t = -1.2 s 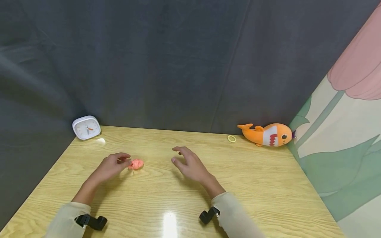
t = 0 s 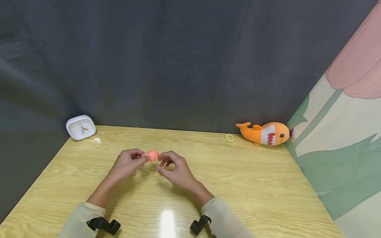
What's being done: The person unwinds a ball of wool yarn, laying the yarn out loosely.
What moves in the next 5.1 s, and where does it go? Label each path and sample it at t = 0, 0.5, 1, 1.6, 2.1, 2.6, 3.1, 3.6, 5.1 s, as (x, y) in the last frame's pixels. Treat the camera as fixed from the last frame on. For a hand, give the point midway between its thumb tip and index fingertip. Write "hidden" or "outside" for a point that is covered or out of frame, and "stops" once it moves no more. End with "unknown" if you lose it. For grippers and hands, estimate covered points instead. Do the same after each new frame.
coral pink ball of yarn: (152, 156) (156, 156) (162, 158) (165, 156) (161, 157) (159, 155) (157, 154) (153, 150) (146, 147)
left hand: (153, 158) (157, 158) (162, 159) (164, 158) (161, 159) (159, 156) (156, 154) (153, 152) (147, 148)
right hand: (161, 164) (163, 164) (175, 159) (202, 159) (215, 155) (227, 149) (241, 146) (257, 146) (276, 161)

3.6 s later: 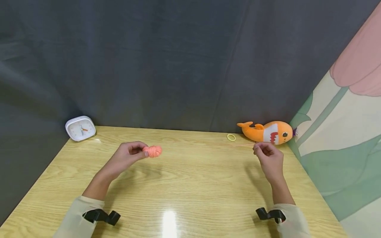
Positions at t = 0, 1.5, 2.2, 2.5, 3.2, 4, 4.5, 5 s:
coral pink ball of yarn: (153, 151) (146, 148) (147, 150) (147, 149) (149, 150) stops
right hand: (260, 146) (279, 161) (248, 148) (221, 150) (182, 155) (162, 166) (164, 172) (179, 163)

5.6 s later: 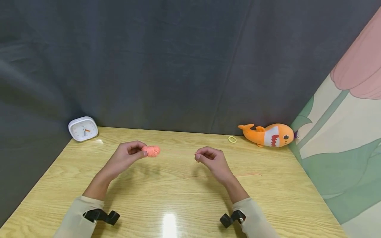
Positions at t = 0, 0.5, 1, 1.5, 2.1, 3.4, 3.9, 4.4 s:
coral pink ball of yarn: (152, 151) (152, 152) (152, 152) (152, 153) (150, 151) (145, 149) stops
left hand: (152, 153) (152, 153) (152, 153) (152, 153) (151, 152) (145, 149) stops
right hand: (200, 156) (218, 153) (233, 151) (246, 147) (261, 143) (300, 144) (290, 146) (270, 143)

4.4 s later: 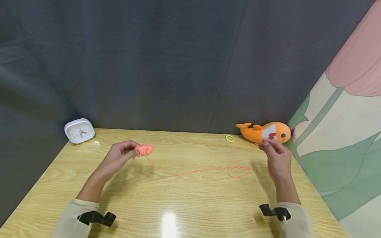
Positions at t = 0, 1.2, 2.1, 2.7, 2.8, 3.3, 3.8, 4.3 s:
right hand: (267, 141) (194, 150) (161, 165) (170, 166) (177, 161) (197, 149) (210, 144) (217, 141)

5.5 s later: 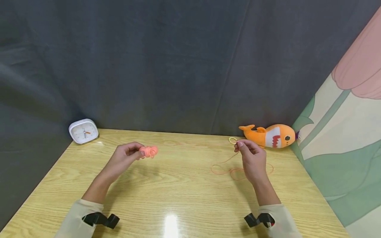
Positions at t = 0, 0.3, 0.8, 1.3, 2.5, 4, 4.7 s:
right hand: (242, 142) (247, 141) (258, 139) (266, 137) (293, 136) (229, 141) (191, 151)

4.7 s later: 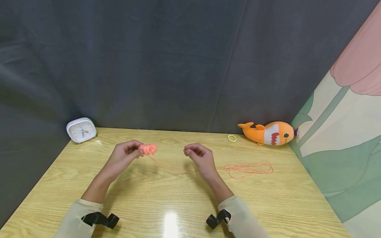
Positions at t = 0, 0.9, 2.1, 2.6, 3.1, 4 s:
coral pink ball of yarn: (149, 149) (147, 148) (148, 150) (156, 154) (157, 156) (154, 154)
left hand: (148, 150) (148, 148) (148, 150) (156, 154) (157, 156) (154, 155)
right hand: (190, 149) (164, 166) (196, 153) (213, 151) (223, 147) (243, 138)

